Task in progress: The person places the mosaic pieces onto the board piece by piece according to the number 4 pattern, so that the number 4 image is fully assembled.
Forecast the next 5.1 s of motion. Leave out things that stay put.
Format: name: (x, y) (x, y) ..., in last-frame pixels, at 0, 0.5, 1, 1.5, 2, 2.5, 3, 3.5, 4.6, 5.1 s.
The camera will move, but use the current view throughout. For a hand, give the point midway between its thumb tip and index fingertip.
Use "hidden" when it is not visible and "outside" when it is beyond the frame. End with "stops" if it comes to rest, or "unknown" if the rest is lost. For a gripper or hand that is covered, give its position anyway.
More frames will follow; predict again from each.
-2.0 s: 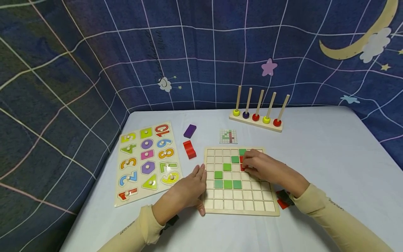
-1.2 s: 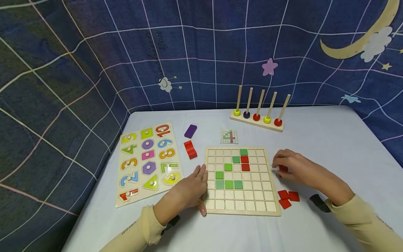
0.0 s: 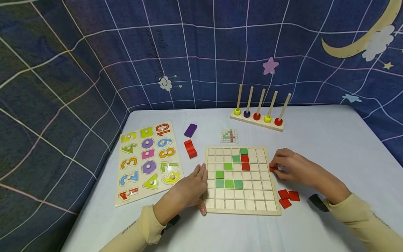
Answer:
red square mosaic tile: (273, 167) (250, 175) stops
red square mosaic tile: hidden hidden hidden hidden (283, 175) (282, 174) (259, 182) (247, 184) stops
right hand: (269, 171) (247, 176) (243, 178) (251, 177) (276, 178) (276, 178) (255, 185) (244, 188) (270, 196) (275, 197)

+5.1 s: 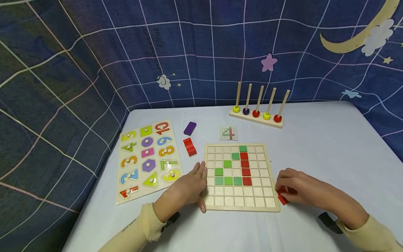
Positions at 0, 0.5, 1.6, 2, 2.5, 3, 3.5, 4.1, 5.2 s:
red square mosaic tile: (281, 190) (270, 190) (248, 192) stops
red square mosaic tile: (283, 200) (283, 200) (283, 200) (283, 200) (283, 200) (284, 198) (275, 200) (250, 202) (250, 201)
right hand: (274, 194) (263, 194) (242, 195) (245, 194) (274, 197) (277, 202) (271, 204) (247, 202) (258, 201)

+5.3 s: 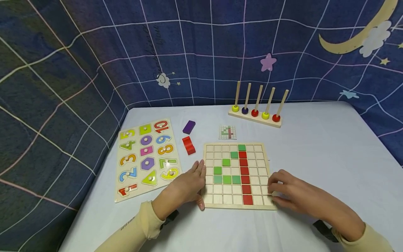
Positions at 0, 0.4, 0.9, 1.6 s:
red square mosaic tile: (291, 190) (291, 190) (289, 187) (259, 180)
right hand: (266, 198) (287, 194) (283, 192) (256, 183)

